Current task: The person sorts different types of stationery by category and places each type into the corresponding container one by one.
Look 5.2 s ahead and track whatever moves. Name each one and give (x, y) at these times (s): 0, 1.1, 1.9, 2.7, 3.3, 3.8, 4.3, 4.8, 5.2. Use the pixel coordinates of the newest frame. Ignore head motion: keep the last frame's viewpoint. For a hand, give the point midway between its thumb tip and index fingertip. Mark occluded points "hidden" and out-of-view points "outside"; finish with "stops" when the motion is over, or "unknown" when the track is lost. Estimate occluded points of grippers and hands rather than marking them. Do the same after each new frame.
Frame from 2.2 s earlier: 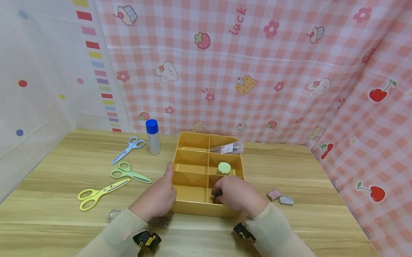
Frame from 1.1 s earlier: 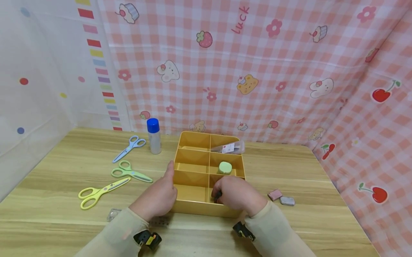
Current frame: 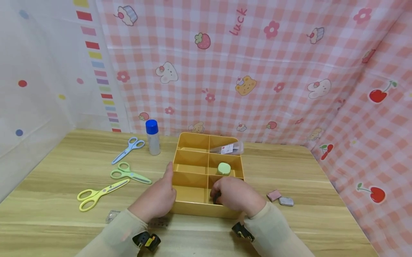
right hand: (213, 198) (246, 174) (268, 187) (267, 193) (265, 193) (264, 191) (263, 188) (261, 185) (259, 183)

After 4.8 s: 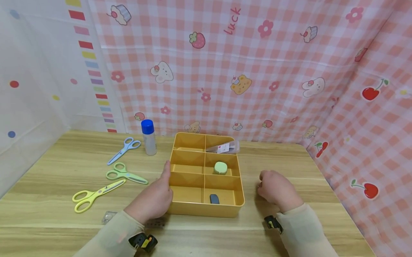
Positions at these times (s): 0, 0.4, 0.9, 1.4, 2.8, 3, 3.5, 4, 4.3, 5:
pink eraser: hidden hidden (256, 180) (252, 176) (234, 178) (233, 179) (229, 182) (226, 187) (225, 187) (222, 192)
right hand: (257, 183) (255, 181) (252, 178) (250, 172) (229, 175) (229, 176) (226, 179) (223, 183) (222, 184) (219, 190)

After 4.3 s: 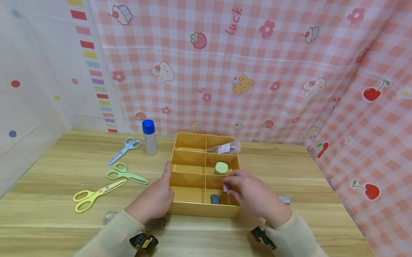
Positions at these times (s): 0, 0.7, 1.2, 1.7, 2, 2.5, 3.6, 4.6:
pink eraser: (226, 188) (223, 193) (222, 196) (222, 197) (221, 197) (221, 197) (223, 198) (225, 199)
right hand: (223, 185) (220, 190) (219, 196) (219, 197) (219, 197) (219, 197) (219, 197) (223, 184)

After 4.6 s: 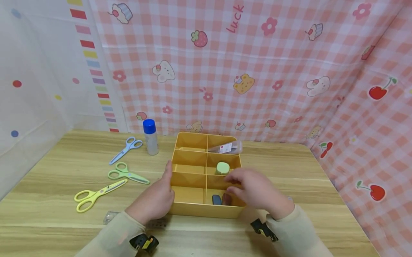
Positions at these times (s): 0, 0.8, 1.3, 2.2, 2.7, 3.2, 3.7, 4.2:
right hand: (225, 184) (256, 176) (268, 181) (273, 192) (274, 196) (277, 198) stops

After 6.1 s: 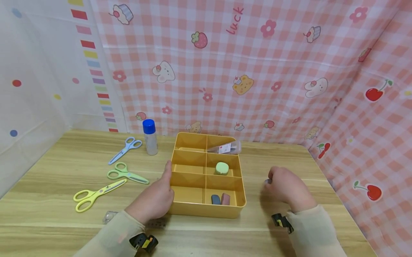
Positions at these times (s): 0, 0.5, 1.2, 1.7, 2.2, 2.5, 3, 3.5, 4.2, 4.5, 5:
light gray eraser: (268, 182) (262, 178) (248, 178) (242, 179) (236, 184) (234, 186) (232, 188) (231, 191) (229, 194) stops
right hand: (264, 181) (256, 177) (242, 178) (236, 179) (231, 184) (229, 186) (228, 189) (228, 191) (226, 194) stops

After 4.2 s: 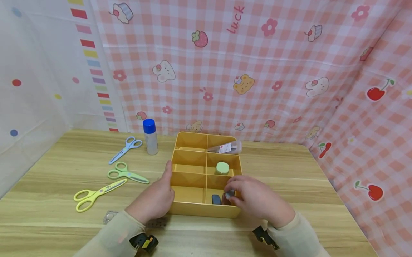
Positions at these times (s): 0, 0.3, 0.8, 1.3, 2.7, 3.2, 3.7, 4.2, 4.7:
right hand: (226, 194) (226, 195) (225, 195) (224, 193) (224, 188) (229, 186) (231, 184) (235, 177) (238, 178)

